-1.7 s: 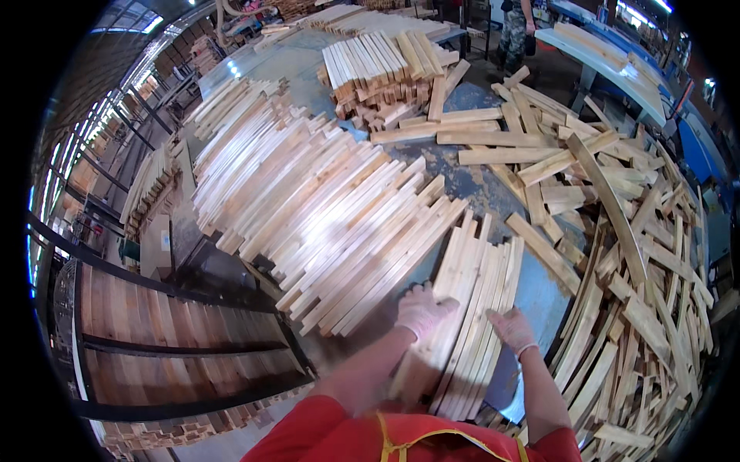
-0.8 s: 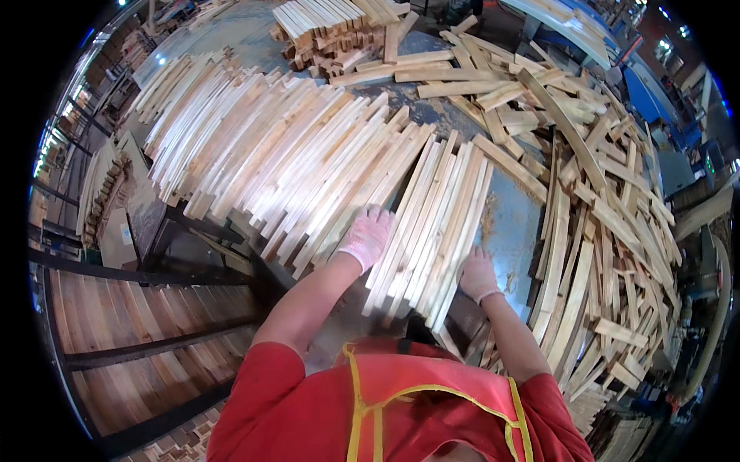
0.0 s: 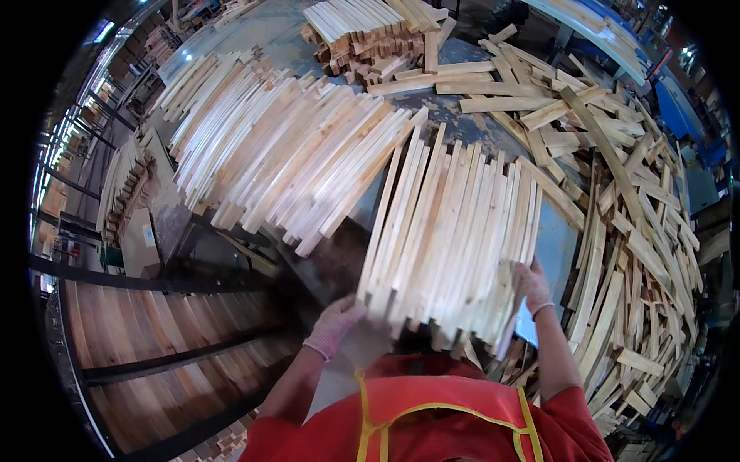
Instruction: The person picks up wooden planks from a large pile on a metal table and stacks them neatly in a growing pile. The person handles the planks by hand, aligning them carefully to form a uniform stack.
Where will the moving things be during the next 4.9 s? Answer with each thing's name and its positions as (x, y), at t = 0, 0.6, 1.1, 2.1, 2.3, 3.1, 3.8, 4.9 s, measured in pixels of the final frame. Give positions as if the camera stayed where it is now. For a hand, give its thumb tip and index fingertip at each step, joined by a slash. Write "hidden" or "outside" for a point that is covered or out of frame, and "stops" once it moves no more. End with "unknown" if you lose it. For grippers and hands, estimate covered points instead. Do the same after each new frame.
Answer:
bundle of pale wooden planks: (451, 240) (449, 228) (386, 33) (374, 4) stops
flat tan wooden plank: hidden hidden hidden (570, 186) (561, 198) (557, 161) (408, 166) hidden
long knotty wooden plank: hidden hidden hidden (571, 127) (571, 127) (571, 127) (434, 191) hidden
left hand: (361, 307)/(363, 300) (394, 256)/(382, 217) (315, 38)/(313, 31) (354, 56)/(362, 35) (418, 126)/(426, 100) (365, 196)/(362, 163) (400, 187)/(409, 172) (455, 239)/(457, 206)
right hand: (515, 263)/(521, 250) (517, 254)/(517, 247) (466, 39)/(464, 43) (538, 169)/(565, 171) (536, 206)/(568, 216) (547, 166)/(574, 155) (366, 229)/(381, 216) (552, 230)/(568, 226)

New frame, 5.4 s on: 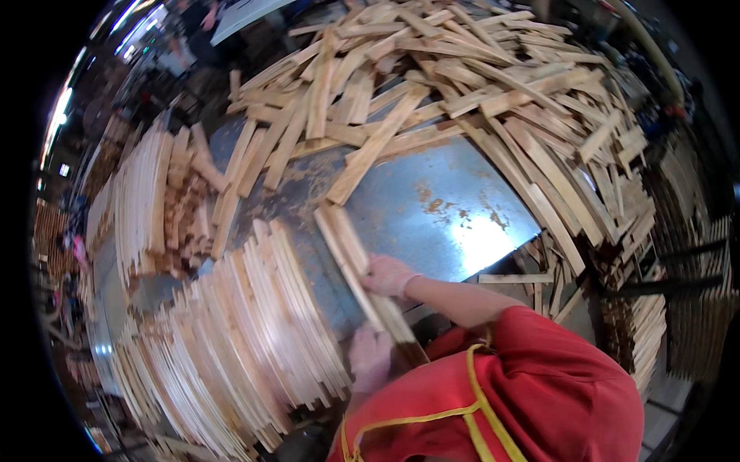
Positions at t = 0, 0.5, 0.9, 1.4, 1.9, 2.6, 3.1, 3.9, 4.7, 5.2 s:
pair of pale wooden planks: (364, 277) (317, 287) hidden hidden hidden hidden hidden hidden hidden hidden
slim yellowish wooden plank: (376, 144) (376, 144) (377, 142) (384, 183) (392, 268) (337, 278) hidden hidden hidden hidden
long tan wooden plank: hidden (535, 189) (531, 190) (532, 199) (431, 263) (348, 275) hidden hidden hidden hidden
broad tan wooden plank: hidden hidden hidden hidden hidden (474, 128) (488, 106) (419, 236) (376, 267) (349, 289)
pair of light wooden planks: hidden (539, 96) (539, 96) (539, 96) (539, 96) (539, 96) (534, 88) (452, 192) (401, 253) (361, 276)
left hand: (388, 334)/(366, 318) (369, 293)/(341, 266) (354, 189)/(327, 171) (399, 246)/(379, 243) (434, 339)/(427, 334) (405, 279)/(370, 263) (479, 129)/(441, 119) (429, 311)/(425, 290) (416, 317)/(390, 312) (398, 326)/(358, 315)
right hand: (364, 281)/(370, 264) (481, 169)/(483, 152) (508, 162)/(511, 144) (527, 220)/(532, 182) (426, 304)/(439, 269) (417, 264)/(401, 249) (492, 119)/(497, 120) (430, 290)/(432, 270) (425, 296)/(420, 266) (399, 174)/(399, 161)

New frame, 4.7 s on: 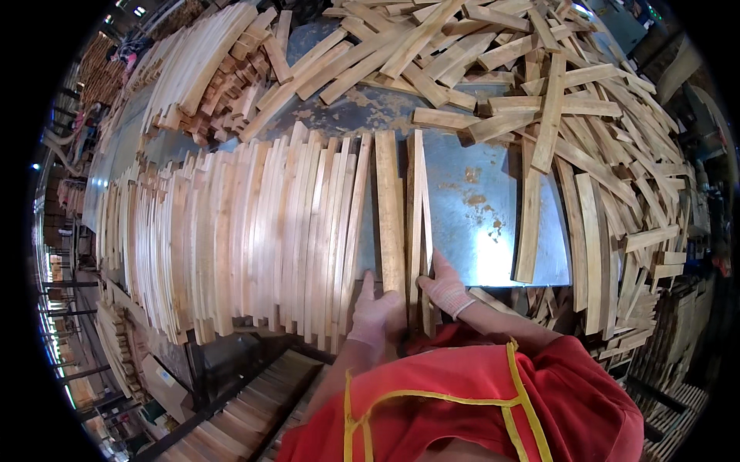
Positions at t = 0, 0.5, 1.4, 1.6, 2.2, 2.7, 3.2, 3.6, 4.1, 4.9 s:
broad tan wooden plank: (390, 225) (353, 231) hidden hidden hidden hidden hidden hidden hidden hidden
pair of light wooden planks: (420, 225) (371, 225) hidden hidden hidden hidden hidden hidden hidden hidden
flat golden wooden plank: (528, 214) (528, 214) (528, 214) (531, 195) (488, 236) (397, 232) hidden hidden hidden hidden
light wooden plank: hidden hidden hidden hidden (577, 197) (471, 247) (402, 224) hidden hidden hidden
brownish wooden plank: hidden hidden (568, 248) (568, 248) (568, 248) (568, 248) (558, 247) (471, 200) (406, 214) hidden
pair of tan wooden planks: hidden hidden (557, 121) (557, 121) (557, 121) (557, 121) (557, 121) (557, 121) (540, 156) (436, 224)
left hand: (400, 293)/(379, 274) (378, 291)/(348, 261) (398, 274)/(385, 241) (457, 275)/(450, 240) (467, 287)/(463, 272) (400, 293)/(377, 267) (408, 287)/(392, 256) (479, 267)/(453, 237) (408, 250)/(384, 218) (432, 281)/(420, 245)
right hand: (419, 278)/(430, 247) (461, 152)/(467, 140) (551, 239)/(564, 230) (513, 248)/(535, 222) (566, 188)/(572, 159) (473, 224)/(474, 228) (540, 228)/(554, 216) (481, 209)/(488, 182) (538, 142)/(532, 142) (571, 268)/(598, 236)

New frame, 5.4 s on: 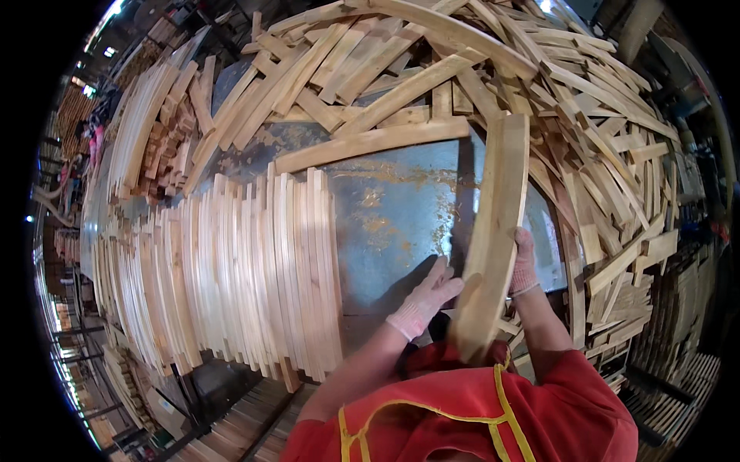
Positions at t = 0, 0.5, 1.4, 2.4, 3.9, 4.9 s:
pair of broad wooden planks: (494, 237) (335, 228) (339, 249) hidden hidden hidden
long pale wooden plank: hidden hidden (430, 223) (358, 274) hidden hidden
bundle of pale wooden planks: hidden hidden hidden hidden (338, 129) (324, 279)
left hand: (460, 285)/(446, 260) (380, 306)/(345, 282) (369, 299)/(334, 275) (377, 303)/(357, 279) (314, 213)/(246, 202) (312, 370)/(311, 368)
right hand: (513, 231)/(481, 225) (358, 247)/(358, 236) (426, 256)/(447, 222) (447, 234)/(445, 217) (405, 161)/(409, 113) (385, 288)/(384, 252)

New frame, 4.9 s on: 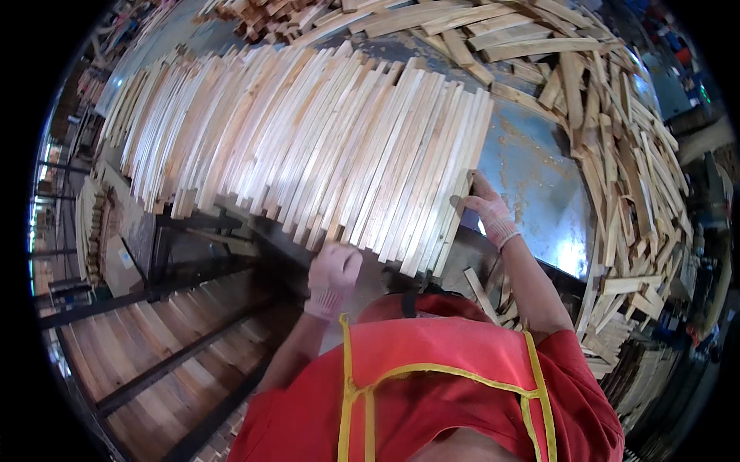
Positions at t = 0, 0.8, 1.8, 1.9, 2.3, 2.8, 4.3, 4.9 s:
bundle of pale wooden planks: (422, 167) (443, 166) (368, 42) (338, 9) outside outside stops
small bunch of wooden planks: hidden hidden hidden hidden hidden hidden (545, 155) (471, 160)
left hand: (353, 256)/(350, 255) (369, 230)/(351, 220) (324, 109)/(299, 85) (290, 63)/(275, 50) outside (244, 2)/outside (349, 143)/(339, 111) (436, 204)/(430, 166)
right hand: (472, 201)/(475, 176) (510, 169)/(511, 163) (441, 70)/(442, 57) (407, 24)/(409, 18) outside (387, 67)/(392, 64) (579, 169)/(577, 165) (424, 200)/(427, 195)

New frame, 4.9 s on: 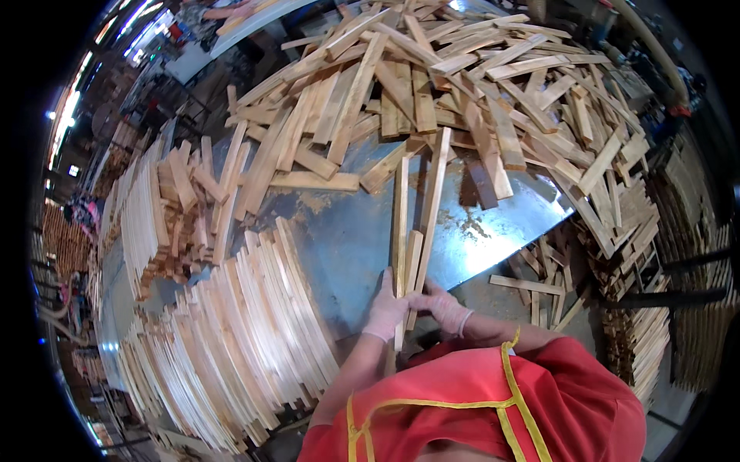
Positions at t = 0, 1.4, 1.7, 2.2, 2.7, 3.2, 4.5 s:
small bunch of wooden planks: (414, 237) (323, 294) (320, 286) (321, 300) (326, 309) (341, 313) (330, 302)
pale flat wooden plank: hidden (324, 212) (324, 212) (324, 212) (303, 273) (326, 313) (341, 299)
left hand: (421, 294)/(392, 268) (347, 337)/(325, 329) (341, 327)/(319, 324) (312, 312)/(306, 315) (279, 365)/(255, 361) (364, 388)/(375, 392) (280, 382)/(254, 371)
right hand: (410, 301)/(410, 288) (311, 228)/(315, 218) (285, 224)/(282, 208) (331, 237)/(311, 216) (370, 252)/(340, 224) (333, 267)/(341, 255) (431, 234)/(434, 206)

